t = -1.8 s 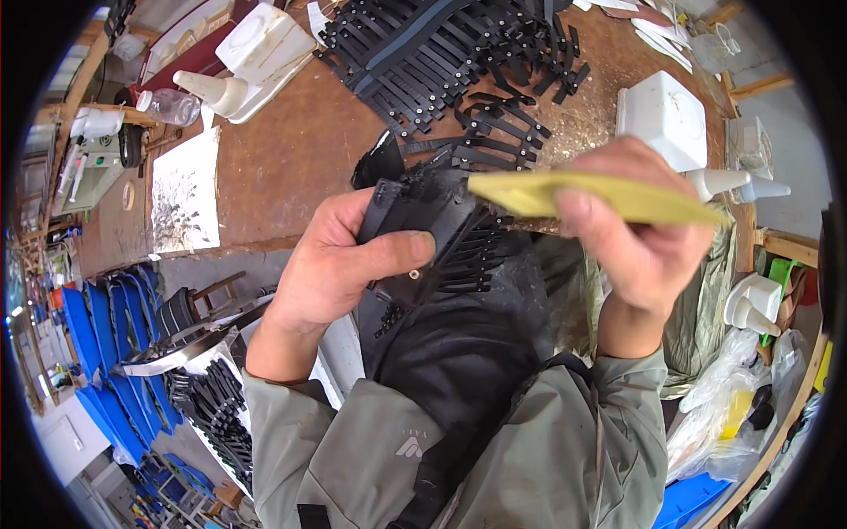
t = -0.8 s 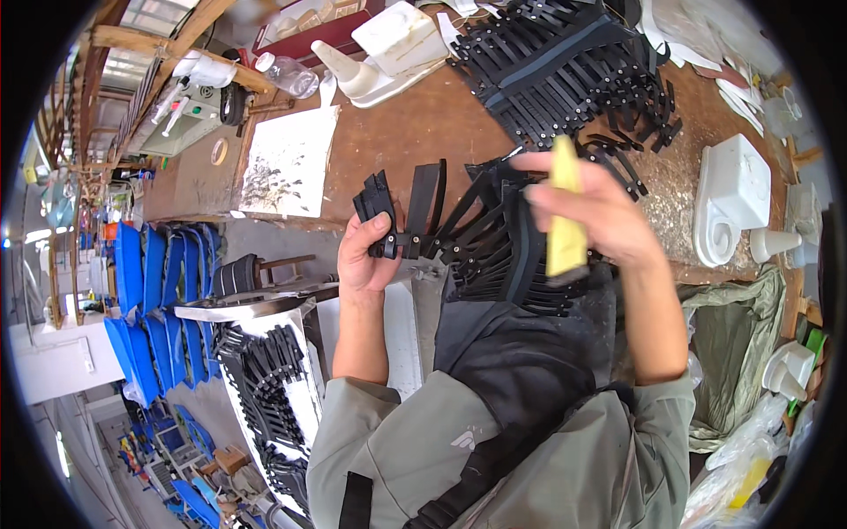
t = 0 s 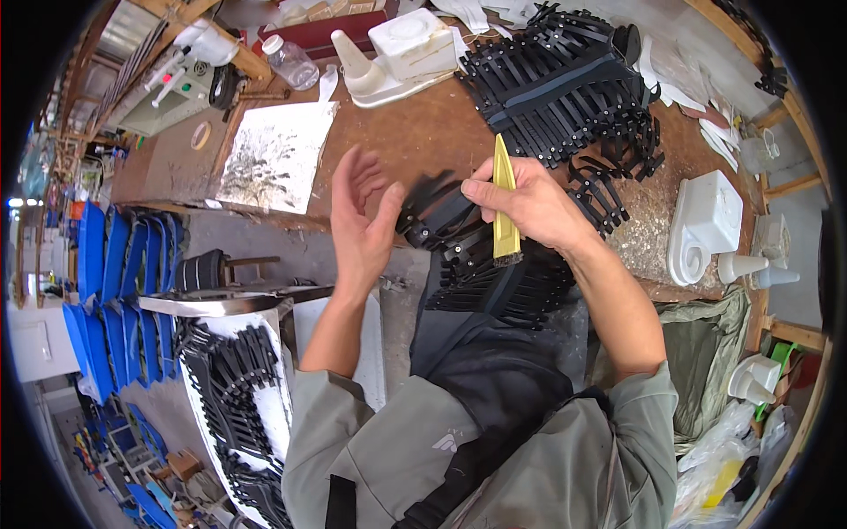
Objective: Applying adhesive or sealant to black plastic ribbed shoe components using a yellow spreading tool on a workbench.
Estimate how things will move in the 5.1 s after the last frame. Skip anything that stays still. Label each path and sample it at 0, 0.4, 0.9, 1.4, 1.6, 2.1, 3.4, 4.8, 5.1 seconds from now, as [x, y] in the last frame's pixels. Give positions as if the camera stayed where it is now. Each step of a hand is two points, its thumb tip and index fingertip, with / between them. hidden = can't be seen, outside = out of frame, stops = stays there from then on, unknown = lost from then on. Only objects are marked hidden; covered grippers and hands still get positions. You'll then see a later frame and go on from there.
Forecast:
yellow glue brush: [504, 202] [501, 207] [501, 196] [512, 197] [514, 193] [515, 201] [534, 201] [593, 152] [583, 159]
black ribbed shoe upper: [500, 264] [497, 274] [506, 264] [496, 257] [494, 259] [495, 264] [503, 251] [516, 233] [521, 233]
left hand: [407, 190]/[390, 158] [452, 220]/[439, 213] [455, 199]/[457, 199] [461, 206]/[446, 204] [465, 207]/[456, 206] [460, 213]/[465, 162] [495, 223]/[498, 221] [505, 226]/[505, 222] [502, 221]/[503, 217]
right hand: [466, 189]/[472, 200] [466, 195]/[469, 202] [464, 186]/[475, 199] [473, 192]/[478, 197] [474, 188]/[478, 192] [475, 197]/[468, 187] [502, 201]/[495, 201] [577, 157]/[576, 146] [567, 160]/[564, 153]

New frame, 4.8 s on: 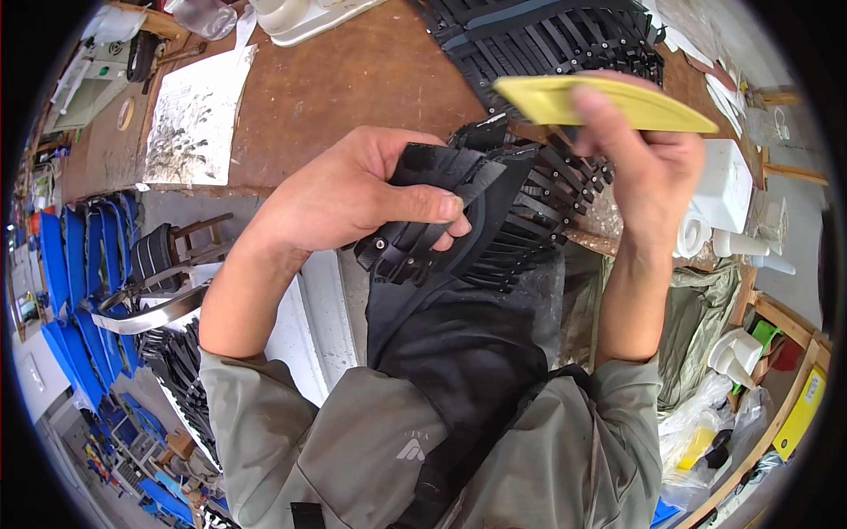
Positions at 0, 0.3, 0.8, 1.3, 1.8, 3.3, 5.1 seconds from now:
yellow glue brush: [602, 103] [588, 112] [594, 116] [694, 172] [610, 202] [590, 202] [646, 198]
black ribbed shoe upper: [479, 212] [486, 212] [480, 212] [454, 192] [418, 175] [435, 170] [512, 192]
left hand: [461, 204]/[463, 193] [458, 197]/[459, 186] [445, 196]/[451, 175] [340, 136]/[353, 116] [512, 162]/[491, 121] [530, 211]/[540, 199] [615, 224]/[608, 224]
right hand: [577, 107]/[576, 89] [563, 111]/[557, 99] [573, 117]/[565, 105] [723, 153]/[710, 130] [597, 218]/[605, 191] [567, 198]/[587, 209] [622, 216]/[626, 203]

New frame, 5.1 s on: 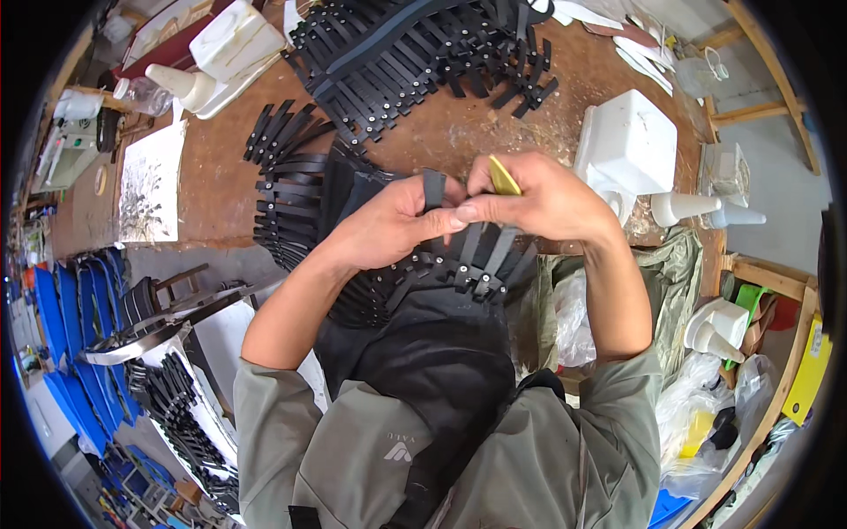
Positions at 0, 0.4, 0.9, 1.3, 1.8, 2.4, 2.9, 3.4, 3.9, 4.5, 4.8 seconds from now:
yellow glue brush: [503, 179] [513, 197] [514, 202] [524, 212] [521, 213] [528, 203] [550, 170] [557, 169] [583, 182] [619, 186] [532, 270]
left hand: [464, 215]/[468, 217] [448, 222]/[455, 231] [468, 227]/[471, 234] [467, 247]/[459, 256] [478, 235]/[486, 242] [479, 241]/[484, 239] [479, 241]/[483, 228] [474, 233]/[482, 221] [472, 237]/[475, 221] [473, 227]/[474, 217] [471, 203]/[473, 196]
right hand: [472, 206]/[484, 191] [467, 214]/[480, 202] [477, 216]/[478, 203] [483, 216]/[482, 199] [481, 219]/[487, 200] [501, 200]/[503, 180] [528, 178]/[529, 160] [526, 186]/[527, 167] [552, 188]/[558, 165] [616, 158]/[603, 148] [539, 255]/[519, 250]

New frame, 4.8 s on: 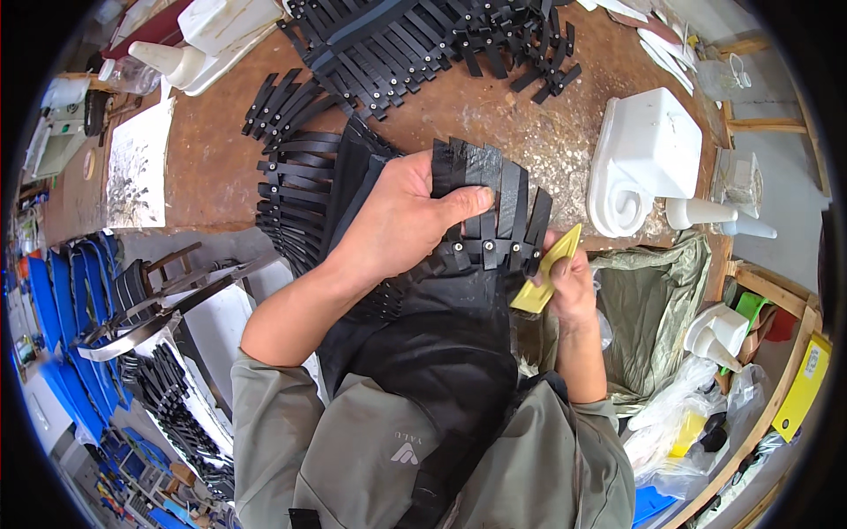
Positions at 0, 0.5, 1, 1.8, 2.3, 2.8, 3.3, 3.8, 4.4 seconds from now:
yellow glue brush: [547, 270] [534, 261] [543, 272] [572, 256] [615, 248] [652, 237] [665, 286] [628, 237] [650, 231]
black ribbed shoe upper: [351, 198] [389, 218] [367, 205] [362, 207] [369, 208] [379, 196] [371, 197] [362, 196] [369, 195]
left hand: [489, 198]/[490, 190] [433, 155]/[369, 93] [523, 220]/[522, 212] [521, 245]/[496, 251] [515, 260]/[511, 246] [521, 250]/[519, 239] [531, 247]/[528, 238] [523, 254]/[522, 247] [524, 251]/[523, 239]
right hand: [555, 255]/[533, 248] [501, 246]/[509, 252] [512, 251]/[512, 263] [523, 240]/[526, 227] [601, 228]/[600, 211] [636, 231]/[641, 220] [649, 279]/[651, 269] [602, 226]/[613, 206] [620, 237]/[625, 219]

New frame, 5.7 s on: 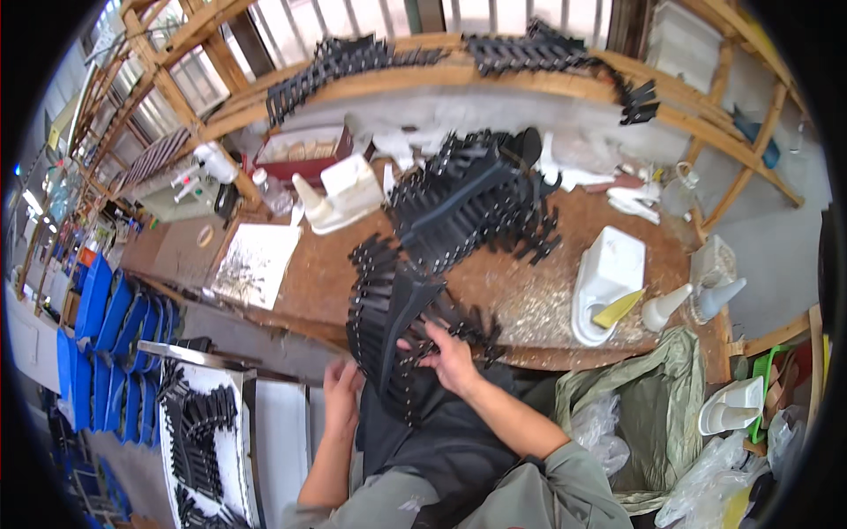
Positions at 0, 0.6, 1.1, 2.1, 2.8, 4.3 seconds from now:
black ribbed shoe upper: [394, 324] [379, 113] [319, 60] [337, 58] stops
black ribbed shoe upper: [457, 205] [457, 205] [457, 205] [453, 212] [448, 224] [396, 274]
left hand: [360, 364]/[358, 355] [290, 179]/[302, 155] [285, 84]/[288, 79] [409, 247]/[403, 253] [391, 262]/[396, 255] [352, 325]/[355, 308]
right hand: [432, 324]/[417, 317] [465, 121]/[442, 110] [364, 32]/[357, 50] [488, 194]/[506, 185] [482, 205]/[490, 201] [407, 220]/[414, 190]

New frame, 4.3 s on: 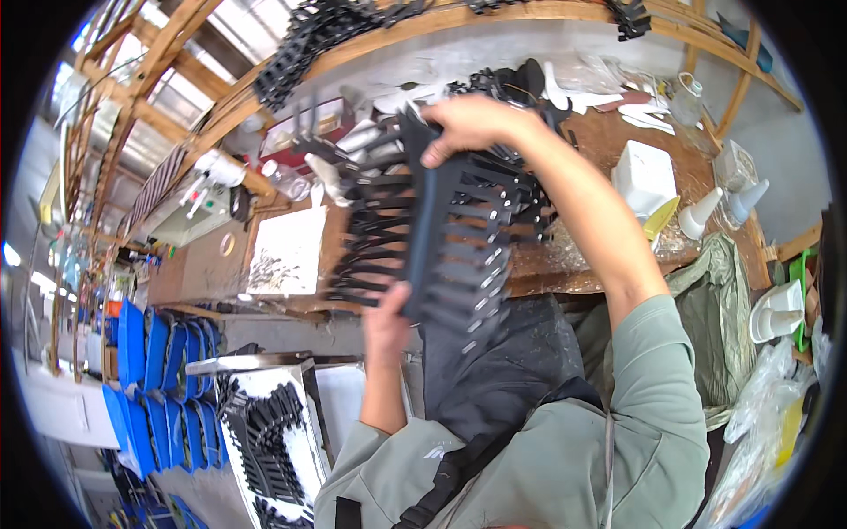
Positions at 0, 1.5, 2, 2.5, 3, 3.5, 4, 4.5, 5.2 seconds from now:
yellow glue brush: [660, 218] [660, 218] [660, 218] [660, 218] [660, 218] [660, 218] [660, 218] [660, 218] [686, 221]
black ribbed shoe upper: [430, 225] [420, 264] [429, 266] [383, 280] [373, 293] [397, 275] [414, 275] [505, 236] [570, 204]
left hand: [397, 290]/[394, 273] [383, 285]/[384, 268] [369, 279]/[365, 277] [351, 295]/[360, 284] [394, 294]/[392, 283] [416, 288]/[414, 276] [430, 292]/[428, 287] [489, 274]/[489, 271] [489, 262]/[491, 252]
right hand: [427, 169]/[426, 140] [442, 190]/[439, 181] [404, 232]/[395, 211] [399, 304]/[375, 289] [386, 278]/[390, 272] [407, 274]/[401, 263] [420, 273]/[416, 270] [482, 253]/[476, 231] [680, 226]/[685, 213]

